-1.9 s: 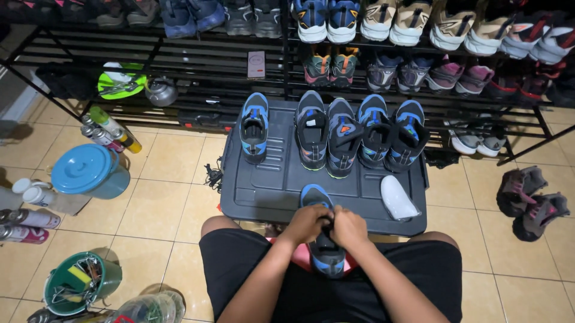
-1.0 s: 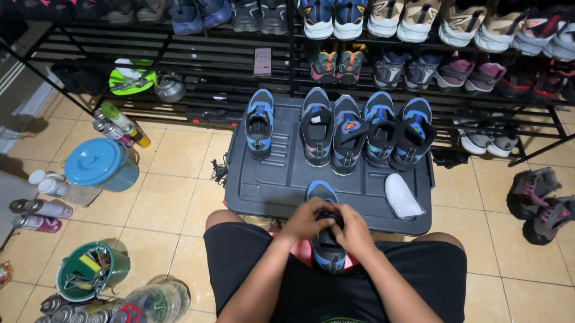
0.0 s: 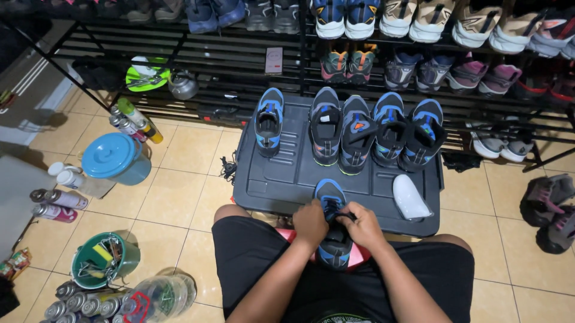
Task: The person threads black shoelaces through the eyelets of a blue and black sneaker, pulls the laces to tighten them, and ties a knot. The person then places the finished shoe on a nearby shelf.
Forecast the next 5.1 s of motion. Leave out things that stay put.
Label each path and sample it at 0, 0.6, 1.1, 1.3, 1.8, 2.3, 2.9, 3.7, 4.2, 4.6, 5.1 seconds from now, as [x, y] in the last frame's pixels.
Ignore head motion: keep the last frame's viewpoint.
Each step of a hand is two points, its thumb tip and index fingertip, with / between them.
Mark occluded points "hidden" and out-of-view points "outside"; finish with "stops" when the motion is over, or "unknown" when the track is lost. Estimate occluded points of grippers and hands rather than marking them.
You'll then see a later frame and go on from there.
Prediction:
blue and black sneaker: [332, 225] [335, 227] [338, 223] [341, 221] [341, 222] [348, 218] [333, 202] [332, 203] [331, 201] [332, 202] [315, 206]
left hand: [322, 219]/[317, 210] [331, 214]/[331, 210] [332, 210]/[330, 211] [335, 209]/[335, 209] [343, 217]/[337, 213] [328, 197]/[332, 206] [325, 201]/[326, 185] [319, 198]/[320, 184] [316, 199]/[310, 191] [318, 194]/[320, 184] [287, 185]/[317, 181]
right hand: [338, 217]/[341, 213] [334, 222]/[339, 223] [335, 238]/[330, 235] [382, 228]/[379, 224] [343, 226]/[341, 228] [346, 215]/[356, 221] [366, 208]/[343, 202] [358, 227]/[355, 217] [367, 204]/[342, 203] [366, 211]/[353, 205] [405, 188]/[410, 181]

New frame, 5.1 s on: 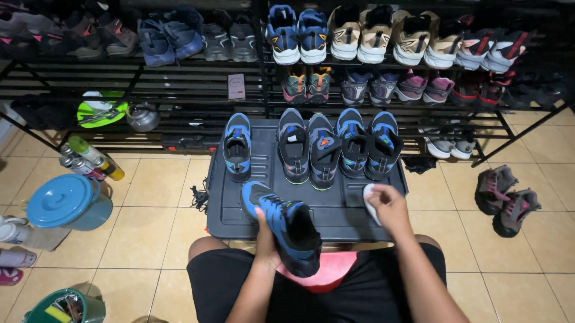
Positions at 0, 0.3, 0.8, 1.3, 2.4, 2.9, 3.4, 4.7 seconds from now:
blue and black sneaker: [284, 226] [286, 226] [285, 217] [295, 224] [310, 235] [302, 233] [297, 243] [287, 224]
white shoe insert: [372, 203] [377, 202] [357, 217] [322, 243] hidden hidden hidden hidden
left hand: [254, 209]/[284, 201] [257, 208]/[289, 202] [260, 203]/[280, 198] [278, 207]/[285, 205] [290, 217]/[305, 216] [277, 213]/[301, 212] [288, 218]/[285, 214] [284, 242]/[281, 228]
right hand: [367, 196]/[370, 189] [374, 219]/[388, 205] [380, 225]/[368, 211] [314, 253]/[327, 238] [340, 244]/[330, 231] [322, 242]/[320, 223] [310, 256]/[311, 226] [299, 254]/[304, 228]

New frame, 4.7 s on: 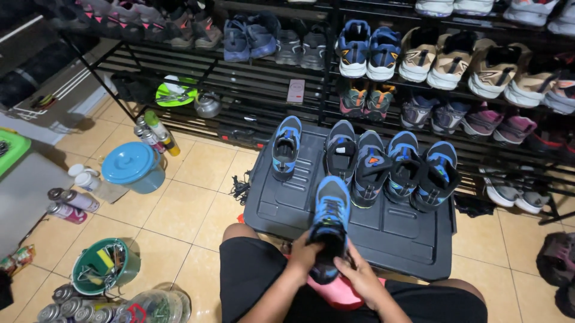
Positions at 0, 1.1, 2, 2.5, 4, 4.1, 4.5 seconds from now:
blue and black sneaker: [330, 228] [300, 202] [334, 247] [343, 250] [332, 254] [335, 252] [339, 247]
left hand: [324, 245]/[323, 231] [308, 238]/[294, 226] [300, 225]/[314, 220] [315, 237]/[307, 223] [297, 227]/[294, 224] [300, 227]/[297, 224] [307, 225]/[299, 218]
right hand: [337, 260]/[345, 237] [331, 274]/[338, 257] [370, 267]/[365, 249] [378, 259]/[374, 252] [355, 278]/[365, 245] [358, 278]/[370, 244] [362, 276]/[380, 244]

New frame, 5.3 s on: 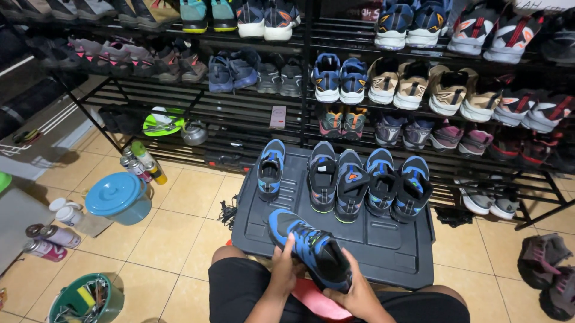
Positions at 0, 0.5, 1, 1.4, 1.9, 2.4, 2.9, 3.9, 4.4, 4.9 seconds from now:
blue and black sneaker: [310, 247] [353, 235] [515, 25] outside outside stops
blue and black sneaker: [270, 170] [270, 170] [270, 170] [274, 204] [274, 207] [321, 265] [332, 287] [334, 280] [345, 290] [345, 290]
left hand: [291, 234]/[293, 233] [311, 235]/[305, 228] [282, 245]/[271, 220] [272, 270]/[265, 252] [284, 265]/[271, 252] [329, 308]/[326, 304] [345, 297]/[342, 300] [310, 267]/[311, 276] [348, 271]/[349, 274] [357, 255]/[360, 246]
right hand: [324, 291]/[343, 248] [378, 259]/[381, 247] [501, 102]/[564, 96] [478, 26]/[541, 14] [433, 140]/[465, 130] [326, 302]/[335, 269] [346, 267]/[349, 268] [346, 271]/[333, 263] [360, 255]/[359, 246] [363, 256]/[366, 247]

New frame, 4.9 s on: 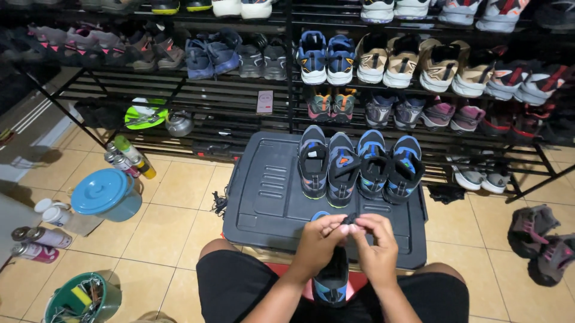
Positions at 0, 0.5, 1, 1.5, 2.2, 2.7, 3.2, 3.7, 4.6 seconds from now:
black shoelace: [349, 220] [343, 222] [345, 240] [336, 241] [327, 232] [330, 237] [321, 234] [336, 236] [318, 239]
left hand: [346, 227]/[349, 218] [340, 225]/[342, 216] [342, 236]/[341, 243] [337, 246]/[334, 250] [326, 231]/[321, 223] [335, 245]/[331, 238] [323, 236]/[321, 221] [341, 239]/[341, 236] [329, 243]/[325, 232]
right hand: [352, 228]/[356, 220] [373, 224]/[370, 225] [349, 239]/[347, 238] [351, 244]/[349, 248] [358, 237]/[355, 231] [344, 242]/[343, 248] [359, 237]/[357, 242] [353, 237]/[348, 229] [354, 241]/[353, 234]

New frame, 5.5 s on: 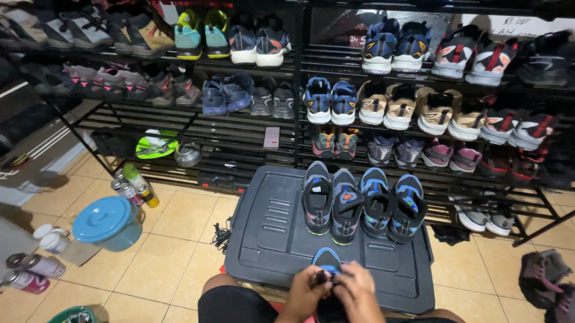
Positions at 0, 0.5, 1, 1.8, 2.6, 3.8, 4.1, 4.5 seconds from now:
blue and black sneaker: [329, 289] [329, 289] [329, 289] [329, 289] [329, 289] [329, 289] [329, 289] [332, 277]
black shoelace: [322, 278] [320, 281] [327, 277] [321, 266] [346, 271] [349, 257] [312, 253] [292, 244]
left hand: [331, 285]/[326, 278] [330, 289]/[328, 286] [325, 286]/[324, 272] [283, 254]/[271, 249] [318, 256]/[318, 265] [342, 252]/[345, 249] [304, 240]/[293, 230] [339, 308]/[335, 301]
right hand: [338, 288]/[336, 279] [361, 282]/[357, 280] [339, 282]/[337, 286] [373, 272]/[368, 282] [405, 264]/[412, 270] [361, 261]/[359, 264] [382, 268]/[382, 272] [338, 311]/[337, 307]

